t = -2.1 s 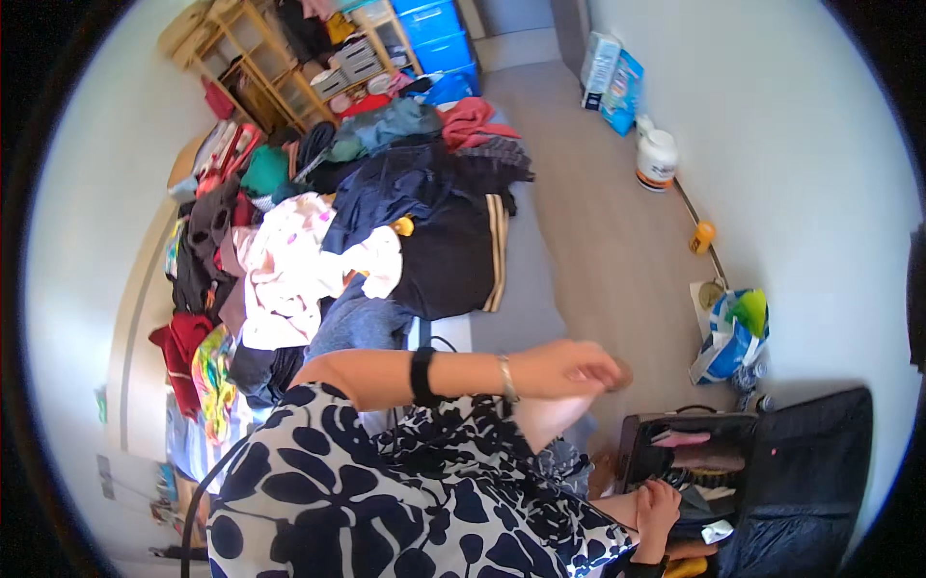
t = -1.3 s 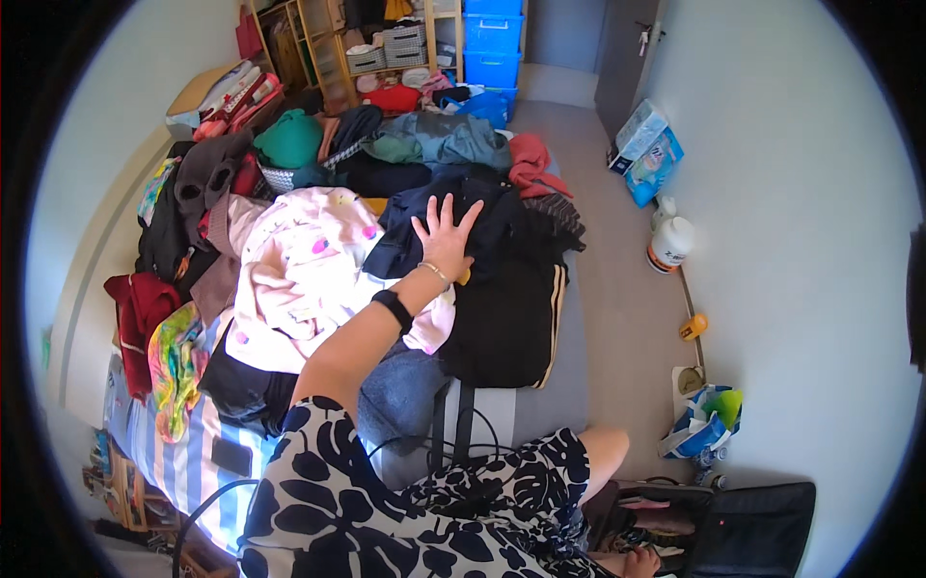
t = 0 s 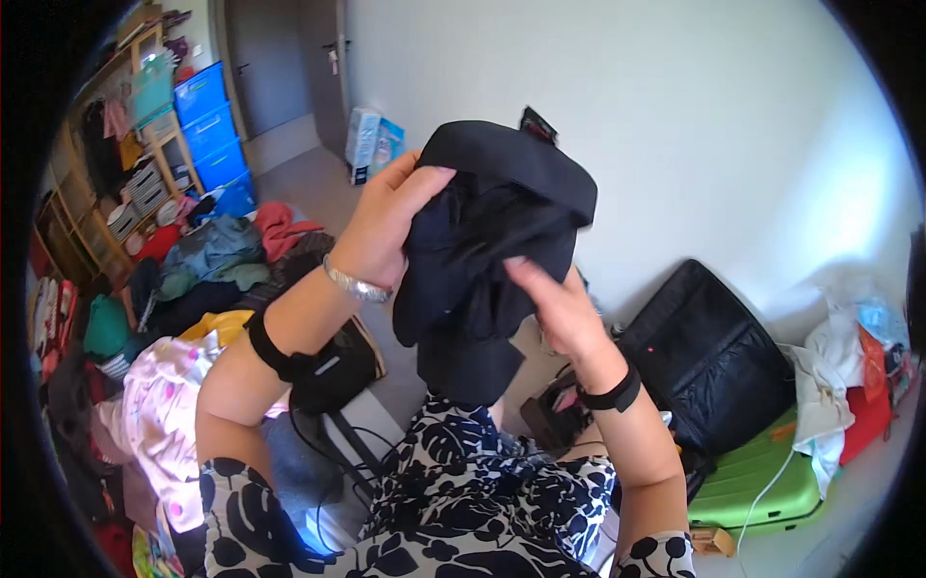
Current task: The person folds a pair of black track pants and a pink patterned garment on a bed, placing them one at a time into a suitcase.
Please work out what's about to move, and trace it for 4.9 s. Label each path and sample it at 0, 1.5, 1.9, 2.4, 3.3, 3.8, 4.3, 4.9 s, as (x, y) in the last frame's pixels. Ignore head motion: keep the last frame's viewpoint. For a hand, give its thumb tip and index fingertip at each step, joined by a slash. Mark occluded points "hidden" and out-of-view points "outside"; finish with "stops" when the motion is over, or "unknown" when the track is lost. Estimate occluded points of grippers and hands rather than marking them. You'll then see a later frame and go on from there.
black track jacket with pale stripes: (489, 246) (527, 266) (520, 273) (509, 286) (527, 277) (545, 264) (299, 283) (361, 402)
left hand: (432, 160)/(449, 153) (547, 86)/(566, 114) (538, 87)/(555, 113) (536, 99)/(551, 130) (465, 134)/(467, 139) (441, 95)/(465, 68) (185, 185)/(187, 172) (207, 401)/(230, 412)
right hand: (508, 268)/(506, 234) (552, 328)/(584, 240) (536, 293)/(537, 241) (585, 272)/(585, 237) (684, 273)/(680, 257) (714, 225)/(704, 214) (328, 526)/(275, 470) (485, 353)/(484, 359)

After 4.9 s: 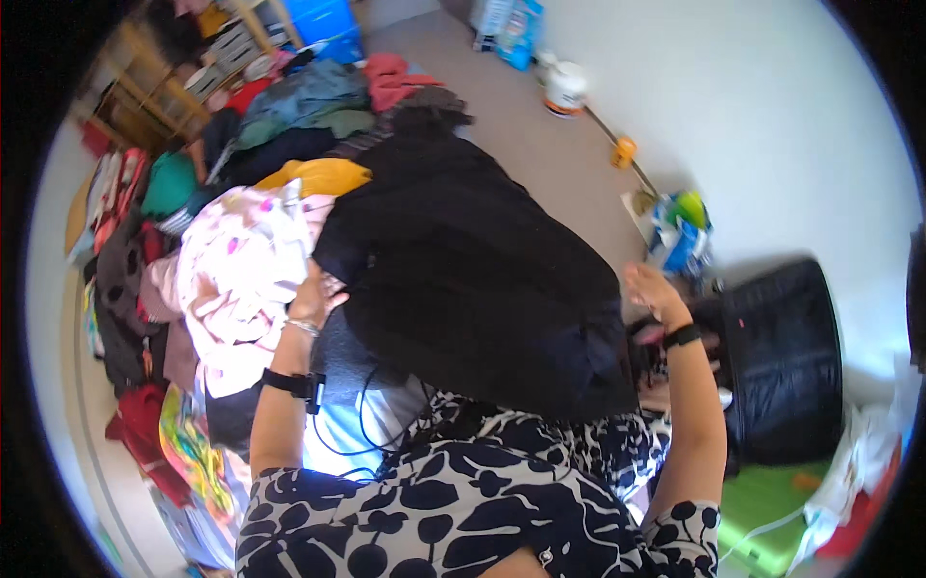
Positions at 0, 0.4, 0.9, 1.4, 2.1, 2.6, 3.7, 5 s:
black track jacket with pale stripes: (470, 275) (469, 269) (467, 271) (590, 218) (729, 256) (721, 227) (583, 350) (551, 383)
left hand: (306, 255)/(328, 267) (362, 282)/(349, 271) (313, 236)/(331, 231) (322, 76)/(345, 72) outside outside (433, 285)/(425, 290) (378, 329)/(371, 331)
right hand: (626, 267)/(621, 271) (596, 256)/(587, 267) (622, 257)/(614, 262) (834, 255)/(836, 204) (894, 373)/(902, 346) (887, 329)/(890, 308) (677, 420)/(664, 413) (672, 496)/(667, 495)

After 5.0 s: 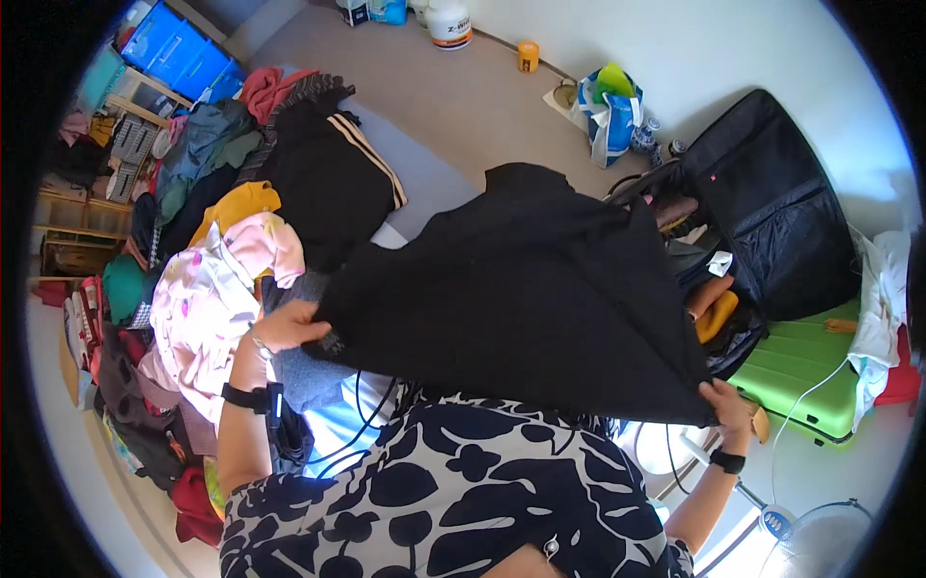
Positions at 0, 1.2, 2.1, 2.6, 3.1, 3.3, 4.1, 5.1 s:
black track jacket with pale stripes: (521, 303) (538, 298) (556, 291) (547, 292) (537, 293) (525, 291) (520, 293) (534, 263)
left hand: (328, 319)/(326, 323) (463, 238)/(466, 224) (437, 342)/(452, 333) (414, 346)/(427, 334) (455, 343)/(473, 335) (467, 234)/(473, 224) (473, 230)/(479, 230) (472, 240)/(476, 237)
right hand: (702, 380)/(697, 380) (608, 224)/(590, 204) (668, 379)/(670, 365) (668, 401)/(668, 392) (668, 289)/(664, 283) (618, 199)/(611, 198) (574, 176)/(565, 176) (594, 111)/(586, 102)

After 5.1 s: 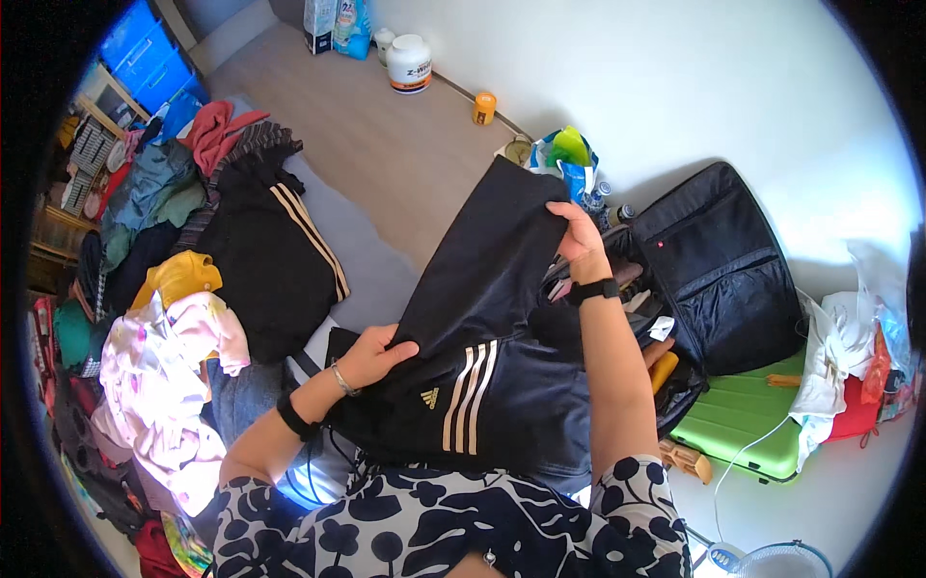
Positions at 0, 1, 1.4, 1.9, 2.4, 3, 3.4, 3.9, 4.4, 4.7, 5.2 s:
black track jacket with pale stripes: (477, 368) (495, 366) (493, 415) (491, 442) (497, 438) (483, 388) (477, 387) (470, 387) (469, 390) (476, 401) (470, 410)
left hand: (416, 344)/(420, 337) (413, 326)/(416, 304) (392, 317)/(390, 308) (381, 315)/(395, 303) (445, 413)/(442, 398) (443, 381)/(433, 378) (431, 378)/(423, 389) (414, 379)/(420, 360) (456, 426)/(481, 404) (461, 428)/(485, 407) (463, 426)/(478, 398)
right hand: (550, 201)/(542, 189) (675, 140)/(664, 125) (654, 524)/(604, 530) (642, 569)/(601, 563) (671, 543)/(656, 536) (515, 208)/(509, 192) (499, 453)/(471, 440) (474, 391)/(493, 377) (498, 335)/(501, 320) (483, 354)/(490, 348) (443, 389)/(435, 374)

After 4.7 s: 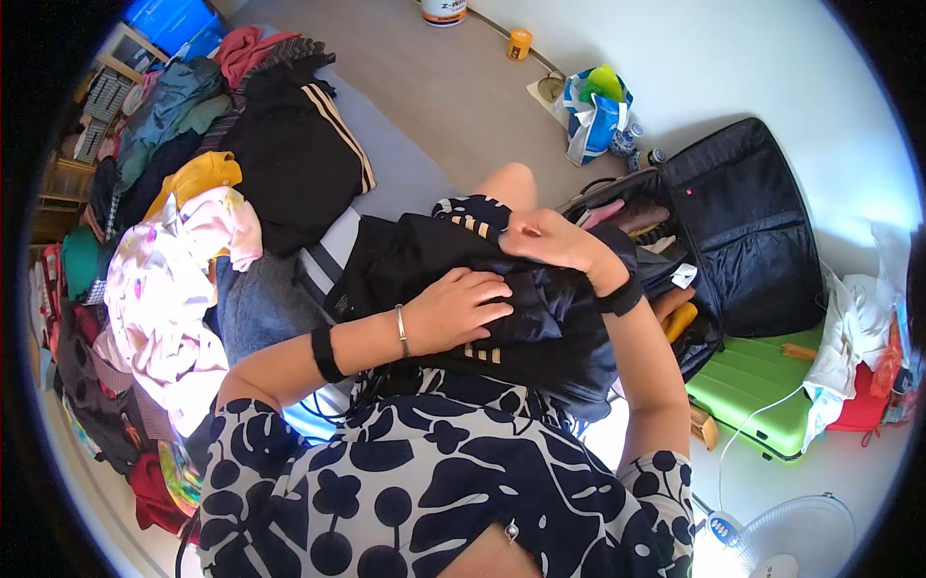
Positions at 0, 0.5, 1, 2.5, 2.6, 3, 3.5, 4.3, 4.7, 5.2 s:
black track jacket with pale stripes: (499, 303) (493, 312) (495, 293) (523, 314) (529, 311) (545, 322) (528, 328) (527, 317) (535, 323) (543, 332)
left hand: (481, 331)/(509, 308) (483, 331)/(502, 302) (483, 286)/(500, 258) (385, 321)/(391, 313) (387, 321)/(392, 314) (377, 329)/(397, 322) (409, 342)/(397, 333) (447, 348)/(466, 339) (446, 365)/(471, 357) (449, 360)/(472, 351)
right hand: (511, 253)/(519, 248) (468, 277)/(461, 263) (496, 351)/(459, 324) (627, 314)/(626, 301) (640, 307)/(639, 297) (665, 367)/(668, 361) (637, 372)/(631, 366) (614, 295)/(610, 292) (657, 323)/(657, 317) (637, 370)/(634, 362)

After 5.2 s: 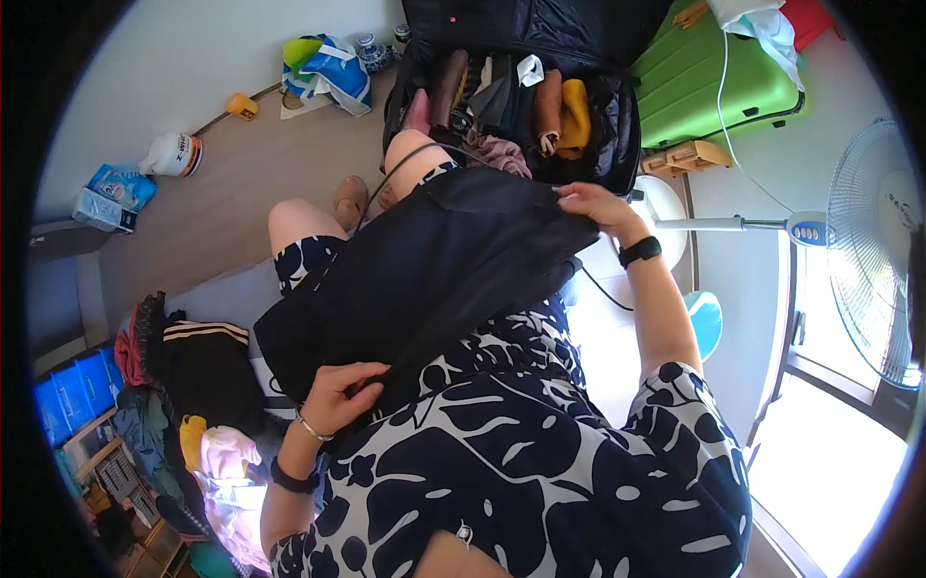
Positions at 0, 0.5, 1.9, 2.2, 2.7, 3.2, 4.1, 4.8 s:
black track jacket with pale stripes: (431, 275) (427, 277) (377, 311) (340, 327) (340, 297) (345, 280) (401, 244) (417, 241)
left hand: (378, 385)/(384, 361) (337, 327)/(344, 325) (294, 360)/(284, 342) (227, 375)/(220, 337) (219, 338)/(206, 295) (426, 362)/(425, 313) (414, 316)/(395, 251) (376, 270)/(378, 256)
right hand: (564, 192)/(560, 186) (546, 214)/(544, 218) (409, 348)/(362, 301) (373, 370)/(304, 313) (328, 382)/(276, 349) (379, 325)/(353, 310) (425, 298)/(403, 275) (416, 281)/(403, 224)

